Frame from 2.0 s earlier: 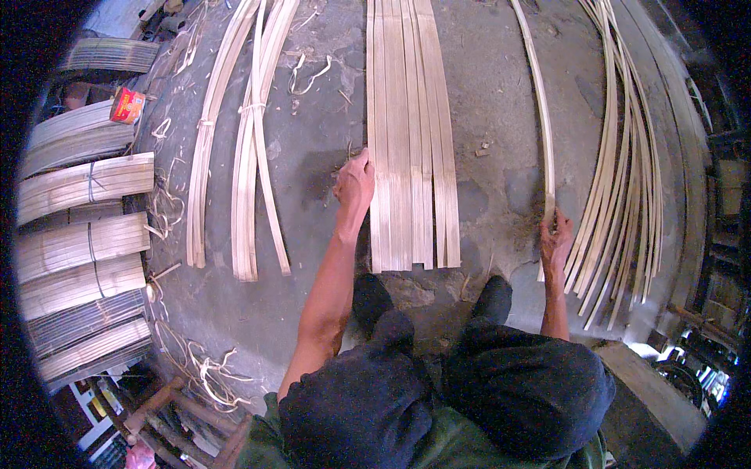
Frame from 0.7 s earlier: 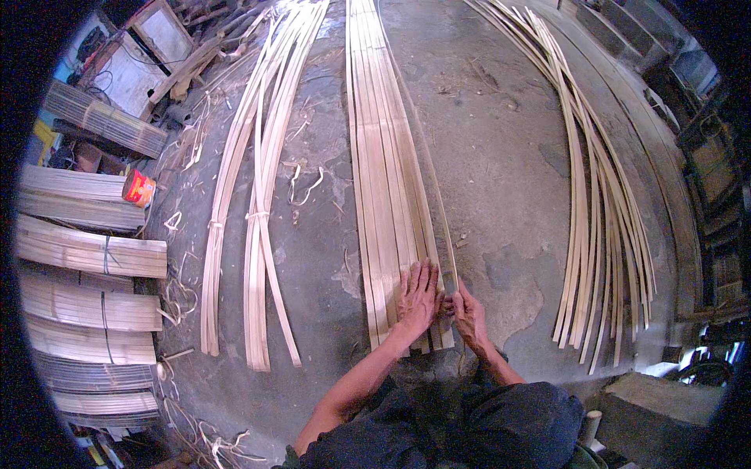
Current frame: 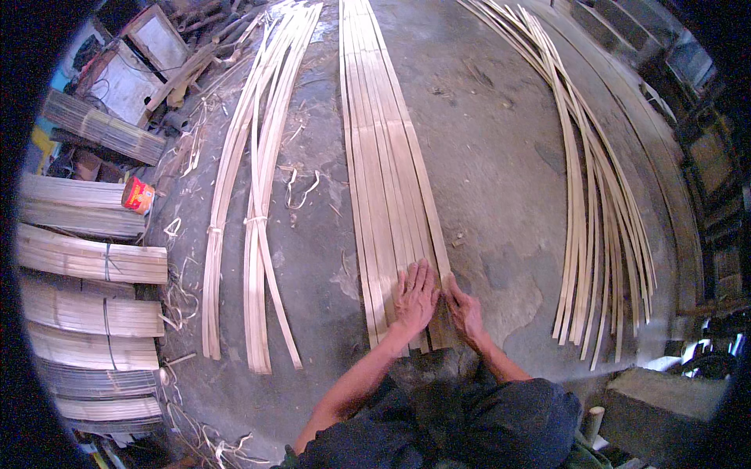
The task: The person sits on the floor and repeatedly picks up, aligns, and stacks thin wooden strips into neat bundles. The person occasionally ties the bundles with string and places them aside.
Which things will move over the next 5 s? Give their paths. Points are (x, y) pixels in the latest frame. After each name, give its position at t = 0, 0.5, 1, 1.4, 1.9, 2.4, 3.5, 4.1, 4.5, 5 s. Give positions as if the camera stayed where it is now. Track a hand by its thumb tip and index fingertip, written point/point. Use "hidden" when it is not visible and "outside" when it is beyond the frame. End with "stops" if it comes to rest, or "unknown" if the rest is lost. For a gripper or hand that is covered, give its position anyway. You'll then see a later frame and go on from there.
thin bamboo strip: (424, 176) (420, 175) (390, 193) (390, 193) (390, 193) (390, 193) (390, 193) (454, 184) (590, 164) (626, 206)
thin bamboo strip: (354, 176) (354, 176) (332, 184) (334, 193) (338, 201) (340, 216) (348, 235) (373, 159) stops
left hand: (437, 292)/(430, 266) (430, 271)/(421, 255) (353, 252)/(343, 243) (357, 255)/(342, 246) (362, 259)/(343, 248) (362, 261)/(346, 249) (361, 263)/(347, 249) (422, 285)/(414, 261) (418, 285)/(409, 263) (410, 286)/(402, 263)
right hand: (450, 296)/(452, 274) (448, 305)/(454, 281) (416, 320)/(413, 303) (421, 321)/(415, 308) (424, 327)/(419, 311) (425, 324)/(421, 313) (382, 343)/(374, 322) (444, 295)/(451, 279) (561, 272)/(566, 268) (626, 270)/(634, 266)

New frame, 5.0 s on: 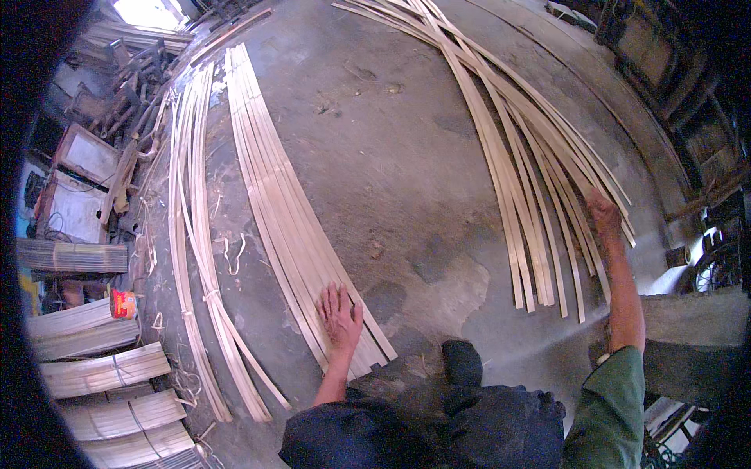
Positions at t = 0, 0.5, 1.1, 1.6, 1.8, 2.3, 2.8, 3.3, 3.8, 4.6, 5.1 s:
thin bamboo strip: (306, 200) (306, 200) (306, 225) (479, 133) (503, 148) (532, 150) hidden hidden hidden hidden hidden
thin bamboo strip: (299, 202) (299, 202) (299, 202) (299, 202) (299, 202) (299, 202) (309, 232) (339, 196) (530, 116) (567, 100) hidden
left hand: (358, 305)/(342, 287) (357, 306)/(341, 288) (355, 300)/(344, 283) (354, 301)/(340, 284) (354, 302)/(340, 284) (354, 302)/(341, 285) (365, 301)/(346, 280) (367, 301)/(348, 282) (366, 332)/(353, 310) (399, 400)/(399, 373) (393, 390)/(392, 368)
right hand: (586, 202)/(594, 193) (573, 198)/(579, 190) (369, 313)/(375, 301) (504, 222)/(512, 202) (526, 213)/(537, 198) (553, 216)/(562, 206) (396, 303)/(396, 292) (424, 268)/(425, 271) (570, 177)/(575, 165) (620, 160)/(622, 153) (484, 219)/(482, 208)

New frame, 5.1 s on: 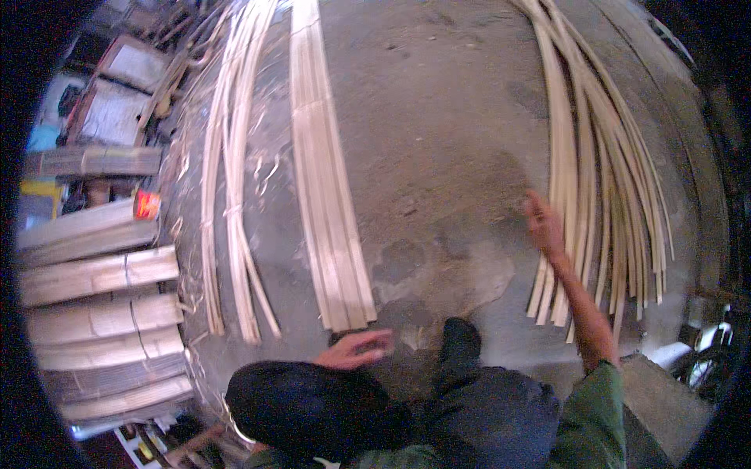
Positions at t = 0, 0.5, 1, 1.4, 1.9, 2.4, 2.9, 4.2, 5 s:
thin bamboo strip: (339, 164) (339, 192) (403, 110) (528, 120) (584, 130) (556, 151) hidden hidden hidden
thin bamboo strip: (332, 165) (332, 165) (332, 165) (332, 165) (332, 165) (323, 153) (352, 168) (650, 142) hidden
thin bamboo strip: (324, 166) (324, 166) (324, 166) (324, 166) (324, 166) (324, 166) (324, 166) (324, 166) (324, 205)
left hand: (379, 354)/(387, 331) (371, 303)/(358, 282) (376, 305)/(353, 283) (370, 303)/(352, 280) (366, 303)/(353, 279) (367, 303)/(354, 277) (413, 308)/(411, 299) (396, 305)/(396, 295) (353, 293)/(344, 281)
right hand: (529, 209)/(530, 196) (366, 268)/(373, 258) (441, 228)/(448, 217) (532, 222)/(554, 200) (562, 219)/(580, 202) (542, 240)/(557, 227) (413, 265)/(419, 250) (655, 224)/(662, 214) (357, 268)/(364, 265)

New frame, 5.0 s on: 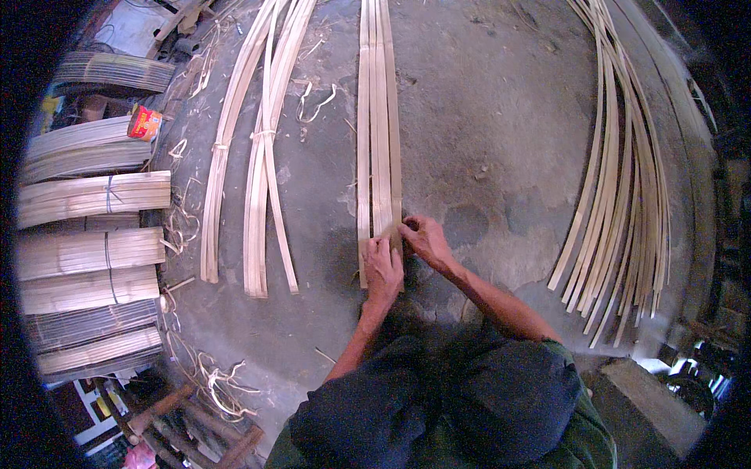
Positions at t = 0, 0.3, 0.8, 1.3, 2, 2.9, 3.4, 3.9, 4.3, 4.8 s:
thin bamboo strip: (395, 147) (481, 103) (630, 167) (638, 188) hidden hidden hidden hidden hidden hidden
thin bamboo strip: (385, 147) (385, 147) (385, 147) (380, 88) (429, 123) (657, 174) (672, 186) (682, 178) hidden hidden
thin bamboo strip: (375, 147) (375, 147) (375, 147) (372, 87) (422, 123) (417, 125) (415, 118) (413, 121) (449, 168) (450, 174)
thin bamboo strip: (363, 147) (363, 147) (363, 147) (363, 147) (363, 147) (363, 147) (363, 147) (363, 147) (363, 147) (365, 169)
left hand: (396, 251)/(387, 237) (392, 254)/(378, 232) (386, 253)/(372, 226) (383, 253)/(363, 219) (444, 261)/(441, 252) (432, 259)/(430, 259) (423, 256)/(421, 262) (413, 263)/(413, 265) (461, 265)/(460, 263) (372, 241)/(355, 224)
right hand: (402, 225)/(406, 224) (501, 205)/(500, 199) (613, 257)/(624, 248) (612, 268)/(622, 260) (469, 248)/(463, 245) (654, 238)/(661, 230) (674, 250)/(679, 244) (690, 231)/(695, 232) (513, 221)/(509, 212) (456, 225)/(457, 209)

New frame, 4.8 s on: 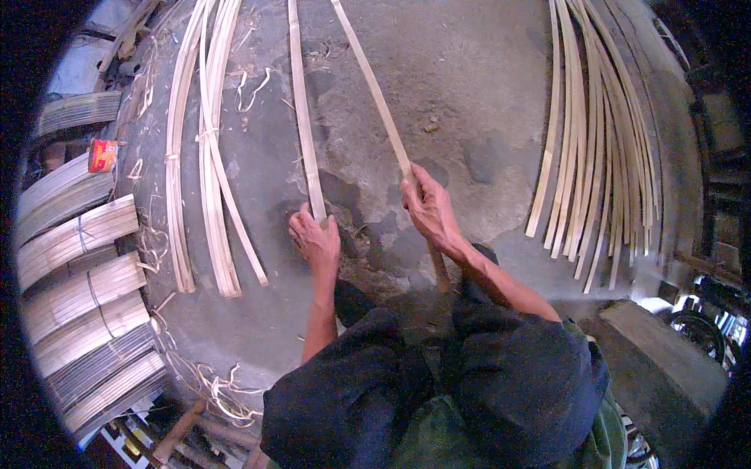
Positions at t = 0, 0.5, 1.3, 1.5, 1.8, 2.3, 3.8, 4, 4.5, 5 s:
thin bamboo strip: (392, 131) (574, 97) (566, 112) (560, 109) hidden hidden hidden hidden hidden hidden
thin bamboo strip: (307, 147) (290, 104) (333, 94) (342, 95) (372, 112) (547, 48) hidden hidden hidden hidden
tied bundle of bamboo strips: (173, 147) (173, 147) (173, 147) (173, 147) (173, 147) (173, 147) (173, 147) (173, 147) (173, 147) (141, 174)
tied bundle of bamboo strips with one splayed strip: (209, 138) (209, 138) (209, 138) (209, 138) (209, 138) (209, 138) (209, 138) (209, 138) (164, 176) (209, 138)
left hand: (328, 218)/(307, 204) (320, 204)/(316, 204) (354, 198)/(353, 199) (359, 200)/(358, 199) (401, 208)/(398, 204) (431, 227)/(430, 219) (280, 243)/(238, 239) (266, 229)/(215, 224) (206, 239)/(177, 248) (185, 257)/(168, 258)
right hand: (405, 183)/(405, 166) (562, 154)/(582, 127) (560, 143)/(569, 130) (556, 137)/(565, 124) (536, 138)/(548, 120) (563, 137)/(571, 125) (568, 131)/(565, 117) (545, 133)/(540, 121) (529, 97)/(518, 84) (387, 100)/(378, 92)

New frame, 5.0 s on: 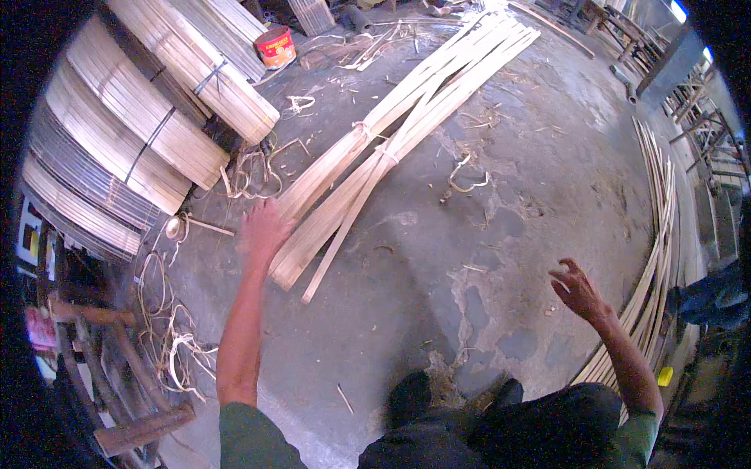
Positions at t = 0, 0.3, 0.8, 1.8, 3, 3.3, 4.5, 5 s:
tied bundle of bamboo strips: (364, 132) (366, 150) (429, 217) (512, 223) (512, 245) (507, 245) (458, 219) (440, 215)
left hand: (289, 225)/(270, 205) (283, 290)/(253, 271) (377, 396)/(337, 383) (419, 388)/(388, 355) (423, 386)/(405, 364) (425, 385)/(407, 364) (376, 370)/(351, 352) (336, 276)/(308, 245)
right hand: (555, 284)/(553, 273) (459, 230)/(453, 229) (410, 243)/(409, 242) (502, 247)/(499, 244) (488, 264)/(478, 269) (487, 264)/(477, 269) (440, 250)/(425, 256) (434, 284)/(427, 285)

